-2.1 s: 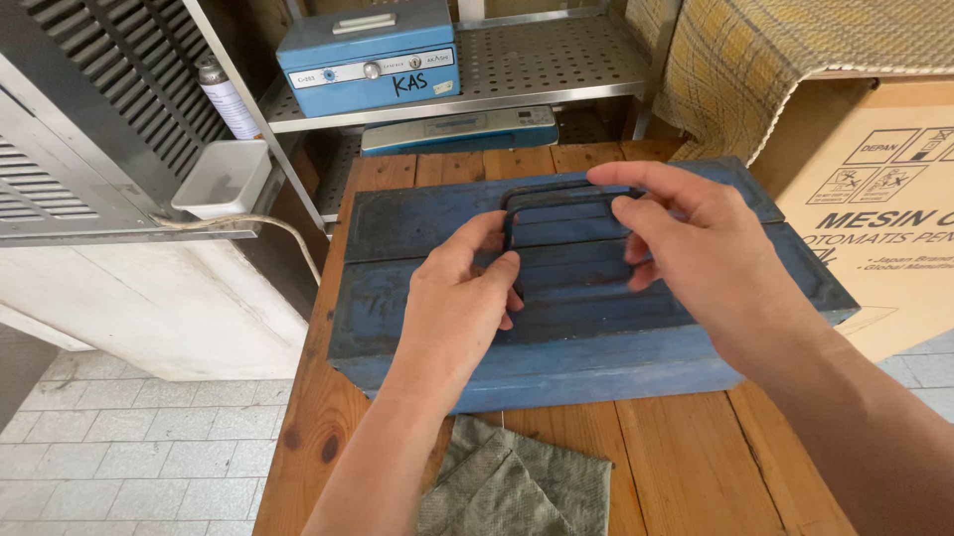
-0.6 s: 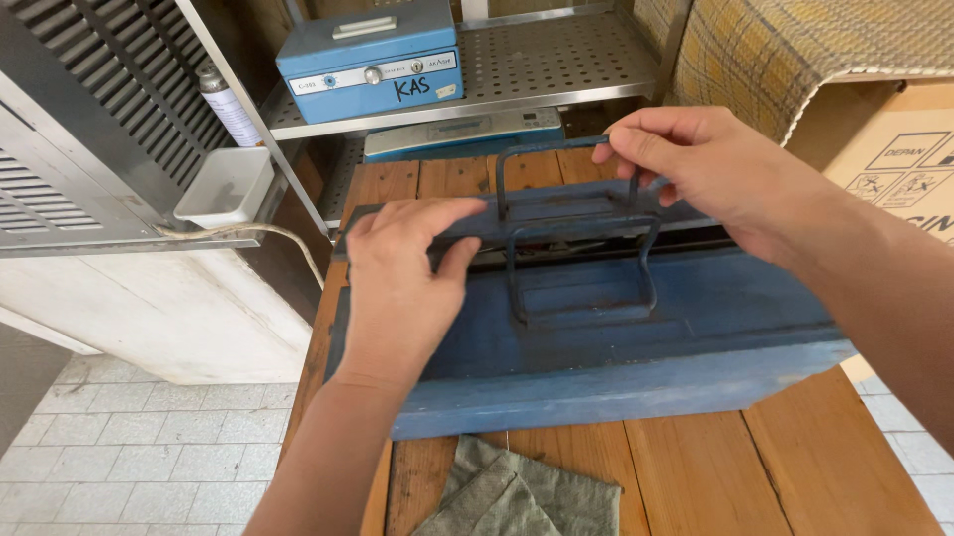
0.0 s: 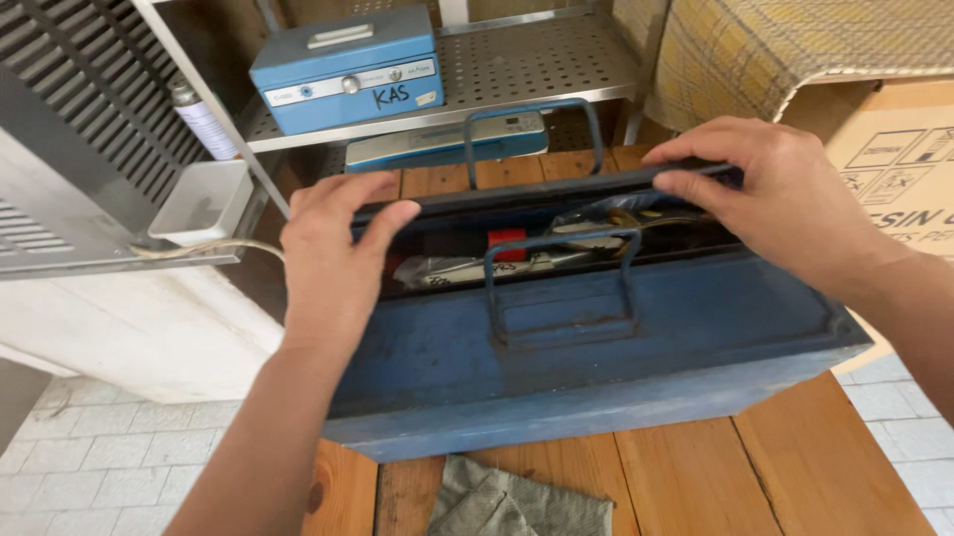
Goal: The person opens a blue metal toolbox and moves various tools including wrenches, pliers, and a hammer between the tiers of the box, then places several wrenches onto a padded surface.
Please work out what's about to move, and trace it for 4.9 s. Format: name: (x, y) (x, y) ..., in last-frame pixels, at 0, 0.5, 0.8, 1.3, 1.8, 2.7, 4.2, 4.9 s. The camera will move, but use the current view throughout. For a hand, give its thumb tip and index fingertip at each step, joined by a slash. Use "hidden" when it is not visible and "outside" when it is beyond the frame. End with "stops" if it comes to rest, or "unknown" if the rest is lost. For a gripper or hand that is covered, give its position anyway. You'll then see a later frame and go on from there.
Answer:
blue metal toolbox: (581, 320) (578, 302) (560, 299) (548, 296) (561, 320) (576, 380) (598, 405) (614, 397)
left hand: (411, 207)/(389, 178) (363, 179)/(384, 153) (377, 217)/(372, 151) (496, 355)/(435, 255) (484, 383)/(428, 260) (405, 405)/(419, 363) (394, 469)/(421, 430) (360, 397)/(365, 335)
right hand: (665, 183)/(658, 157) (689, 159)/(672, 99) (661, 194)/(629, 211) (603, 226)/(601, 251) (660, 279)/(632, 238) (711, 437)/(665, 352) outside/(685, 451) (739, 488)/(719, 449)

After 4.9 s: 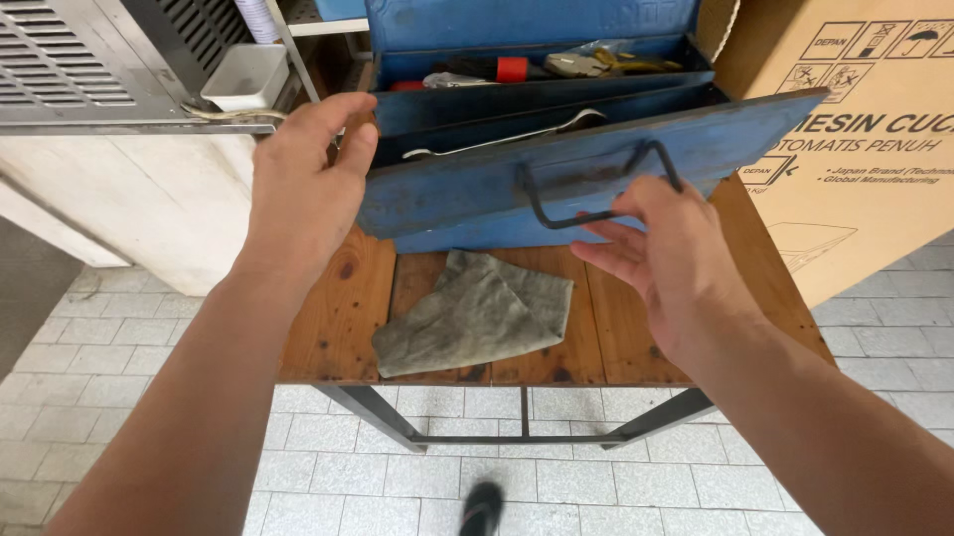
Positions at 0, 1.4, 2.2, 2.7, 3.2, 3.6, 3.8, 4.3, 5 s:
blue metal toolbox: (544, 134) (424, 139) (495, 121) (499, 140) (516, 132) (518, 136) (523, 134) (521, 136) (506, 149)
left hand: (370, 130)/(371, 100) (355, 185)/(372, 184) (573, 96)/(550, 131) (619, 161)/(615, 138) (625, 194)/(619, 171) (626, 203)/(617, 186) (634, 202)/(624, 183) (538, 134)/(497, 173) (434, 116)/(439, 92)
right hand: (630, 195)/(624, 193) (410, 204)/(403, 204) (738, 167)/(810, 112) (697, 147)/(698, 128) (707, 182)/(722, 176) (705, 198)/(723, 195) (708, 194)/(731, 194) (750, 159)/(716, 153) (608, 100)/(597, 80)

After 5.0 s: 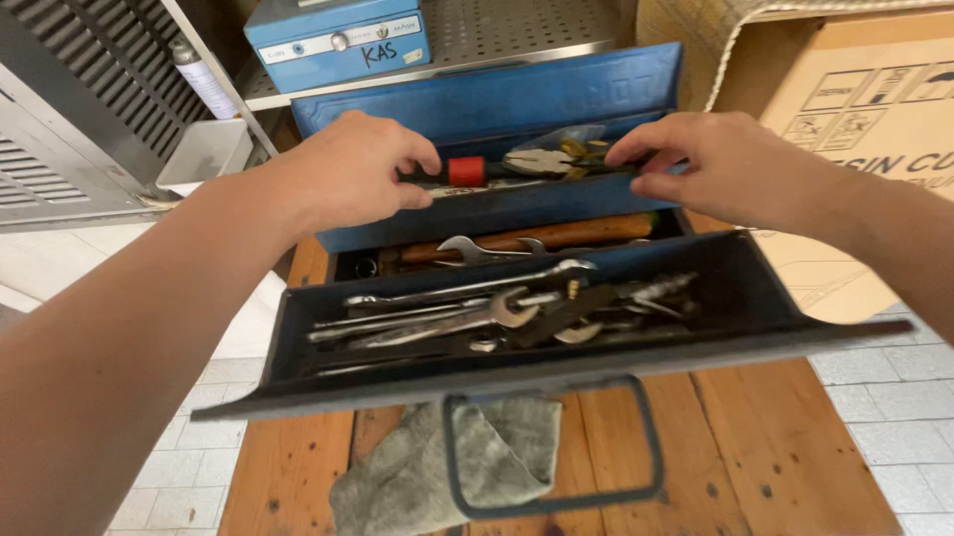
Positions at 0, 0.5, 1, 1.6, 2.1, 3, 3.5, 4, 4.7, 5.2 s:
left hand: (424, 203)/(432, 169) (414, 233)/(427, 185) (401, 198)/(426, 172) (418, 199)/(420, 155) (403, 197)/(384, 148) (391, 209)/(392, 160) (389, 242)/(400, 190) (341, 305)/(375, 266) (382, 344)/(407, 300) (404, 351)/(413, 321)
right hand: (631, 187)/(618, 157) (622, 197)/(637, 175) (610, 175)/(623, 158) (609, 167)/(619, 152) (614, 165)/(616, 144) (628, 192)/(607, 154) (558, 331)/(520, 288) (558, 331)/(522, 271) (535, 318)/(459, 273) (494, 345)/(491, 303)

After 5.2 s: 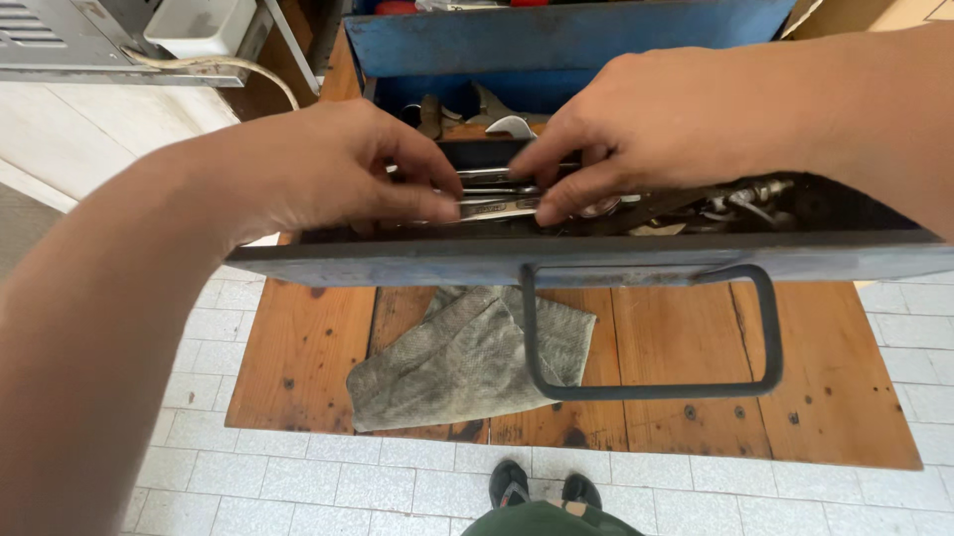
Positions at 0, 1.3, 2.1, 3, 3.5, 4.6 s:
bunch of silver and black wrenches: (495, 208) (489, 189) (517, 106) outside (852, 88) (778, 114)
left hand: (449, 226)/(454, 199) (433, 221)/(439, 193) (503, 125)/(491, 114) outside (761, 43)/outside (345, 119)/(366, 125)
right hand: (550, 228)/(543, 188) (531, 230)/(505, 169) (513, 166)/(514, 165) outside (850, 70)/(823, 91) (783, 138)/(756, 163)

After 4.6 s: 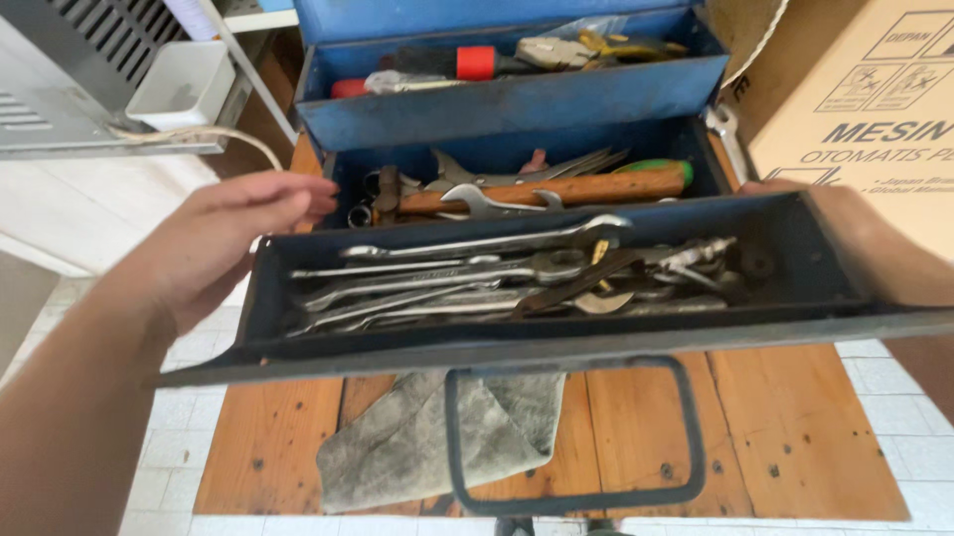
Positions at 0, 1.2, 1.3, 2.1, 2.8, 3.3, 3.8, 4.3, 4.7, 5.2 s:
blue metal toolbox: (522, 194) (515, 206) (512, 205) (496, 204) (507, 210) (524, 211) (511, 195) (533, 177) stops
left hand: (306, 196)/(330, 195) (324, 247)/(311, 203) (328, 241)/(310, 198) (322, 236)/(311, 198) (332, 234)/(326, 200) (332, 227)/(318, 189) (310, 204)/(307, 208) (249, 156)/(267, 153) (322, 138)/(331, 123) (389, 192)/(389, 174)
right hand: (747, 176)/(725, 200) (712, 214)/(718, 203) (715, 207)/(724, 202) (717, 223)/(755, 204) (707, 239)/(722, 228) (706, 258)/(716, 240) (701, 268)/(709, 242) (692, 293)/(705, 257) (707, 287)/(710, 242) (724, 231)/(714, 221)

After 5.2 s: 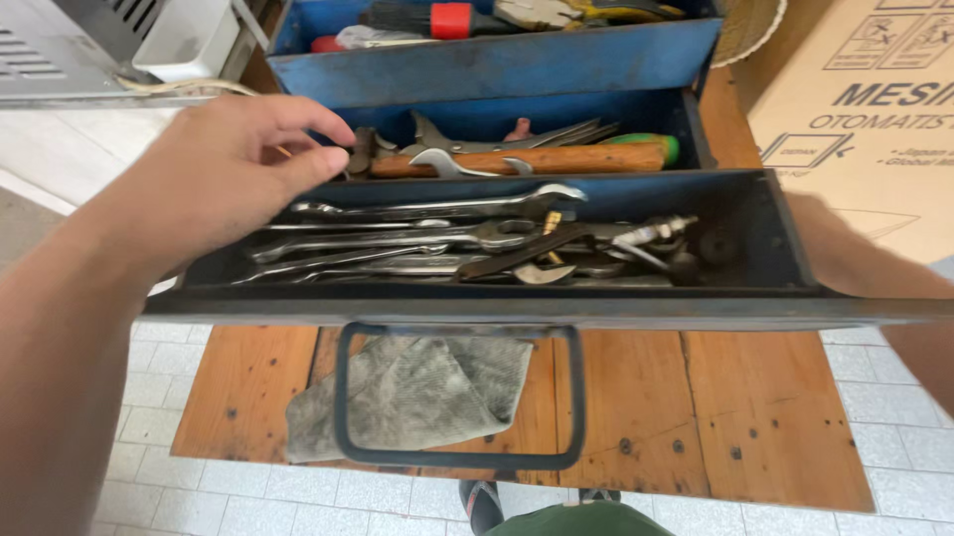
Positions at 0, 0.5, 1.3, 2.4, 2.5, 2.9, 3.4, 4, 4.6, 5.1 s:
blue metal toolbox: (507, 164) (507, 164) (507, 164) (507, 164) (507, 164) (507, 164) (507, 164) (504, 170) (506, 144) (511, 149)
wooden-handled hammer: (510, 161) (512, 167) (501, 137) (581, 36) (563, 70) (520, 121) (550, 123) stops
left hand: (336, 165)/(344, 145) (331, 178)/(343, 168) (411, 180)/(420, 162) (438, 42)/(452, 13) (400, 55)/(413, 32) (349, 124)/(356, 93) (275, 143)/(277, 102) (330, 172)/(297, 139) (246, 202)/(315, 217) (248, 214)/(313, 218)
right hand: (719, 219)/(712, 207) (597, 162)/(580, 132) (561, 158)/(584, 118) (686, 70)/(698, 56) (655, 91)/(676, 65) (602, 117)/(602, 104) (669, 48)/(667, 46) (714, 106)/(738, 83) (730, 155)/(681, 196) (700, 175)/(686, 198)

